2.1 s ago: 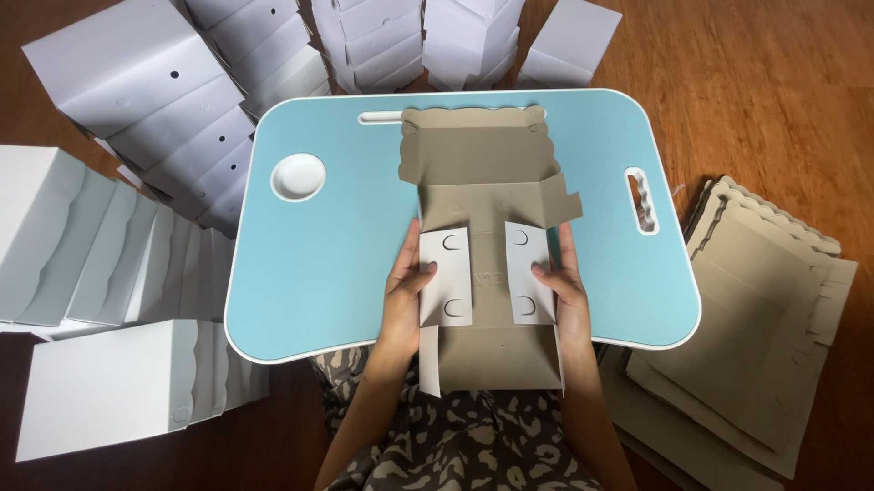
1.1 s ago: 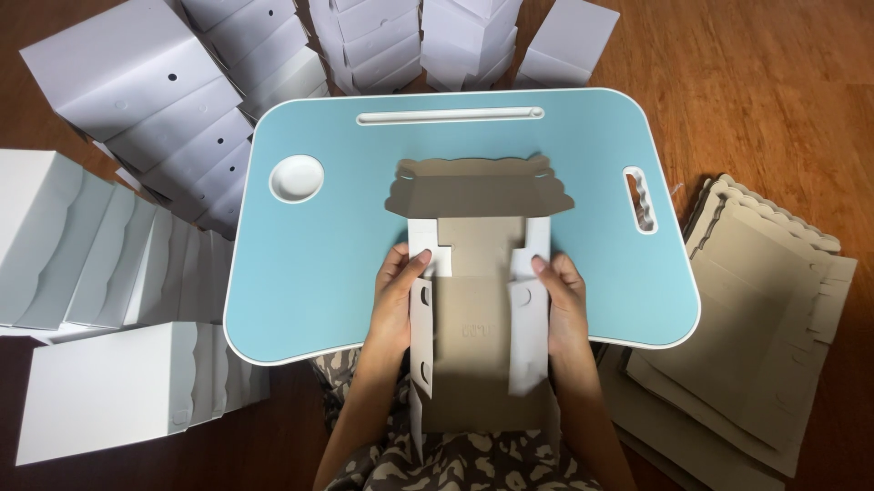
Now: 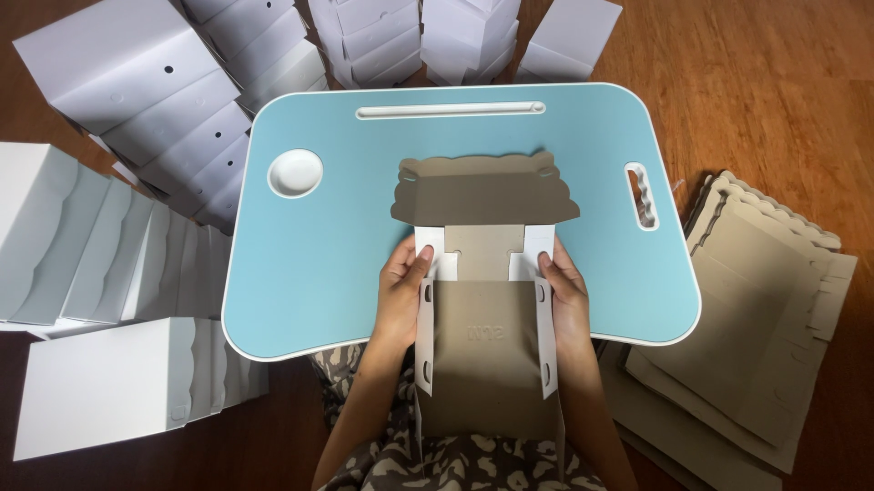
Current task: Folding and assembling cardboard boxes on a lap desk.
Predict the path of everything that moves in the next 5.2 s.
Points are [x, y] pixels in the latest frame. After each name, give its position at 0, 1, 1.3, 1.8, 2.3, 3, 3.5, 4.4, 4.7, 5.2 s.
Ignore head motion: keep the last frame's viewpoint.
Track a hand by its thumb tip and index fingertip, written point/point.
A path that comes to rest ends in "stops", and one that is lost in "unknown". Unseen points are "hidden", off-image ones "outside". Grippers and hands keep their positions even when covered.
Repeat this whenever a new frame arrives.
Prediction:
left hand: [427, 247]/[432, 230] [425, 256]/[428, 238] [425, 255]/[403, 213] [436, 260]/[410, 212] [408, 228]/[417, 222] [426, 242]/[431, 223] [426, 243]/[428, 243] [419, 240]/[425, 234] [416, 226]/[429, 235] [419, 223]/[416, 192]
right hand: [543, 253]/[542, 223] [543, 267]/[543, 226] [549, 269]/[580, 229] [540, 273]/[560, 227] [556, 243]/[549, 218] [552, 245]/[546, 227] [562, 258]/[551, 264] [562, 247]/[574, 216] [565, 231]/[551, 250] [554, 223]/[553, 197]

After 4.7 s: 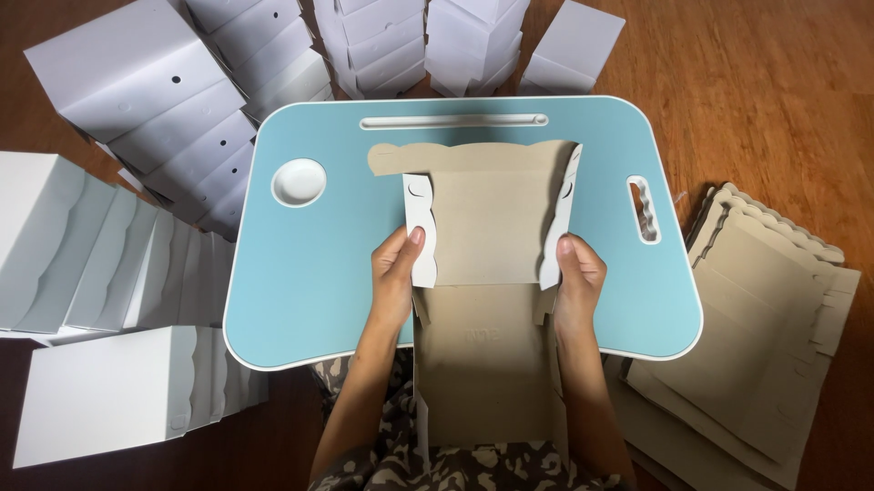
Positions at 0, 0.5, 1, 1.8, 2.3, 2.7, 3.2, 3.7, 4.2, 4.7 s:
brown and white cardboard box blank: [485, 293] [483, 297] [479, 290] [465, 238] [451, 215] [443, 197] [440, 198] [431, 190] [430, 195] [431, 214]
left hand: [419, 232]/[432, 242] [422, 230]/[420, 200] [417, 208]/[417, 171] [383, 127]/[396, 131] [374, 113]/[378, 108] [367, 109]/[373, 108] [359, 101]/[369, 113] [356, 88]/[375, 84] [362, 97]/[372, 107] [358, 96]/[363, 119]
right hand: [567, 240]/[553, 259] [556, 232]/[556, 206] [554, 217]/[540, 220] [500, 108]/[485, 113] [476, 98]/[470, 97] [464, 73]/[454, 95] [462, 82]/[456, 103] [454, 78]/[455, 59] [465, 73]/[450, 89] [474, 99]/[479, 112]

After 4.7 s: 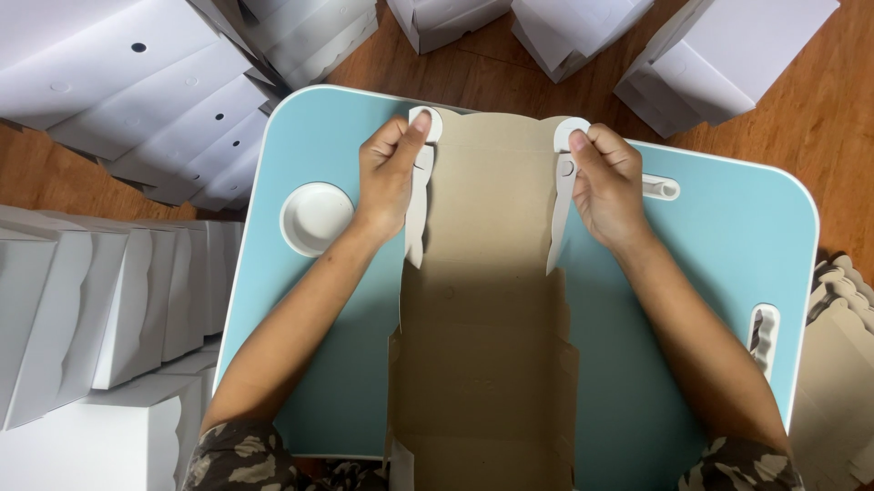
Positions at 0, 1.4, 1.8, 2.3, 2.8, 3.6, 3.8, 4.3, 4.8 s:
brown and white cardboard box blank: [483, 303] [493, 297] [492, 297] [493, 298] [490, 299] [491, 314] [490, 316] [500, 317] [487, 269]
left hand: [417, 114]/[418, 149] [424, 119]/[429, 91] [421, 137]/[426, 109] [418, 133]/[421, 131] [437, 150]/[422, 109] [463, 175]/[458, 151] [468, 172]/[467, 157] [480, 177]/[480, 162] [444, 187]/[466, 126]
right hand: [585, 134]/[585, 157] [572, 140]/[596, 118] [581, 135]/[583, 124] [583, 146]/[577, 143] [567, 160]/[573, 130] [544, 178]/[545, 168] [541, 177]/[539, 163] [512, 180]/[512, 185] [553, 118]/[570, 91]

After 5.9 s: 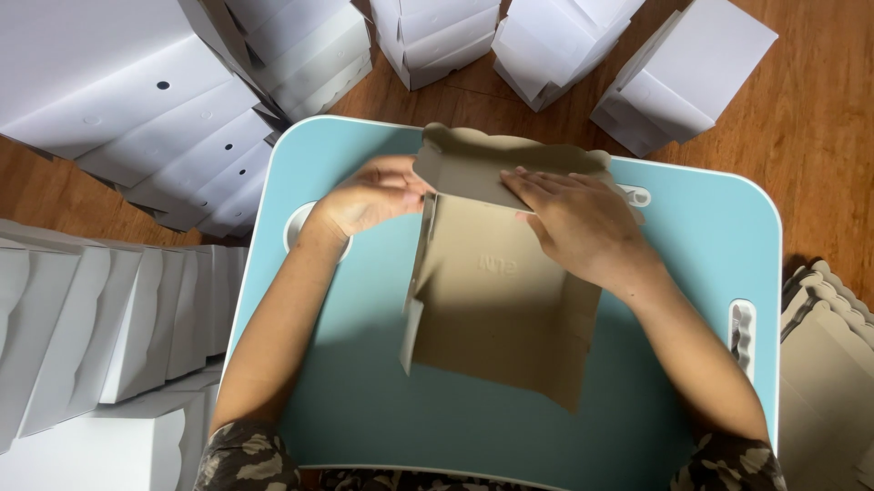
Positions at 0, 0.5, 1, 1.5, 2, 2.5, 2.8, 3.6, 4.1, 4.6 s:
brown and white cardboard box blank: [503, 252] [494, 259] [507, 261] [514, 254] [505, 228] [512, 222] [505, 222] [493, 221] stops
left hand: [413, 202]/[410, 191] [399, 150]/[413, 132] [407, 155]/[420, 137] [417, 214]/[445, 195] [429, 210]/[457, 163] [450, 200]/[459, 170] [402, 196]/[438, 179] [384, 216]/[422, 210] [413, 320]/[448, 340] [393, 306]/[379, 301]
right hand: [528, 214]/[509, 176] [501, 238]/[489, 177] [497, 228]/[468, 192] [516, 214]/[484, 182] [518, 225]/[498, 166] [474, 384]/[442, 307] [476, 361]/[439, 308] [536, 396]/[446, 330] [537, 422]/[463, 338] [592, 391]/[552, 277]

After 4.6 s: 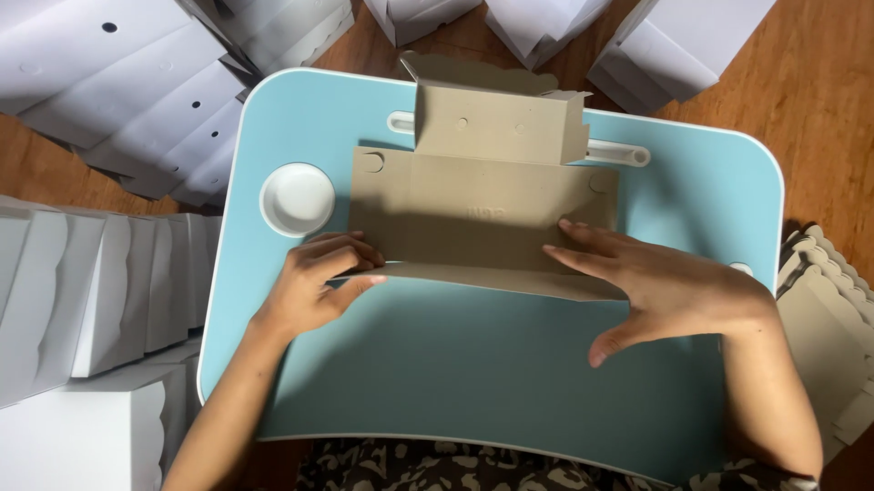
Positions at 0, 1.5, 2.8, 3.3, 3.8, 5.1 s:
brown and white cardboard box blank: [489, 184] [515, 174] [537, 205] [550, 190] [534, 169] [470, 171]
left hand: [382, 280]/[368, 275] [469, 258]/[469, 229] [426, 306]/[439, 265] [427, 260]/[403, 280] [415, 217]/[405, 197] [442, 245]/[379, 154]
right hand: [589, 363]/[550, 247] [498, 266]/[499, 226] [627, 318]/[599, 265] [704, 285]/[647, 218] [642, 182]/[645, 156] [577, 181]/[604, 146]

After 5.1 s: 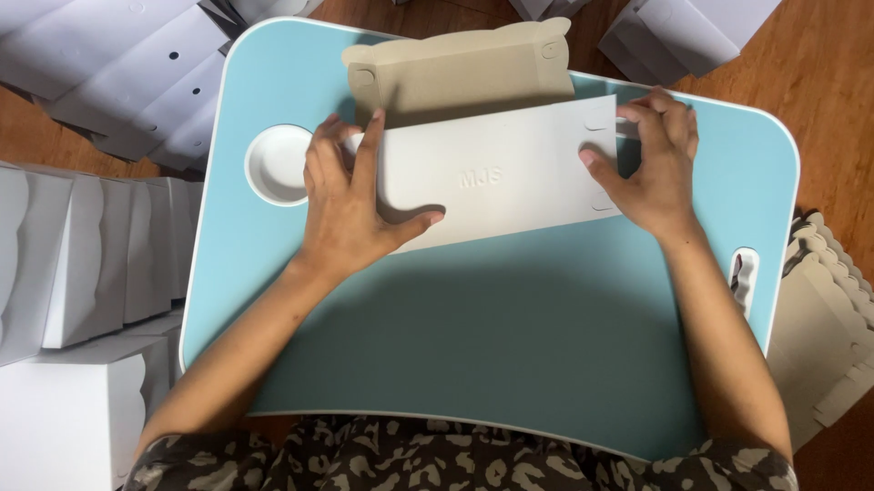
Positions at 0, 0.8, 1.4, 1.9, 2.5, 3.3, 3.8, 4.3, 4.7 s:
brown and white cardboard box blank: [474, 139] [469, 158] [487, 166] [491, 164] [490, 162] [482, 164] [495, 153] [494, 148] [495, 146]
left hand: [442, 217]/[377, 114] [355, 156]/[335, 129] [345, 131]/[270, 59] [319, 162]/[338, 82] [331, 144]/[364, 101] [342, 140]/[367, 117] [379, 242]/[396, 176] [426, 271]/[394, 255] [435, 291]/[410, 290]
right hand: [586, 155]/[617, 117] [502, 275]/[490, 289] [468, 323]/[452, 324] [505, 297]/[491, 313] [457, 342]/[444, 336] [476, 322]/[462, 310] [478, 294]/[457, 287] [484, 278]/[472, 280] [487, 270]/[476, 272]

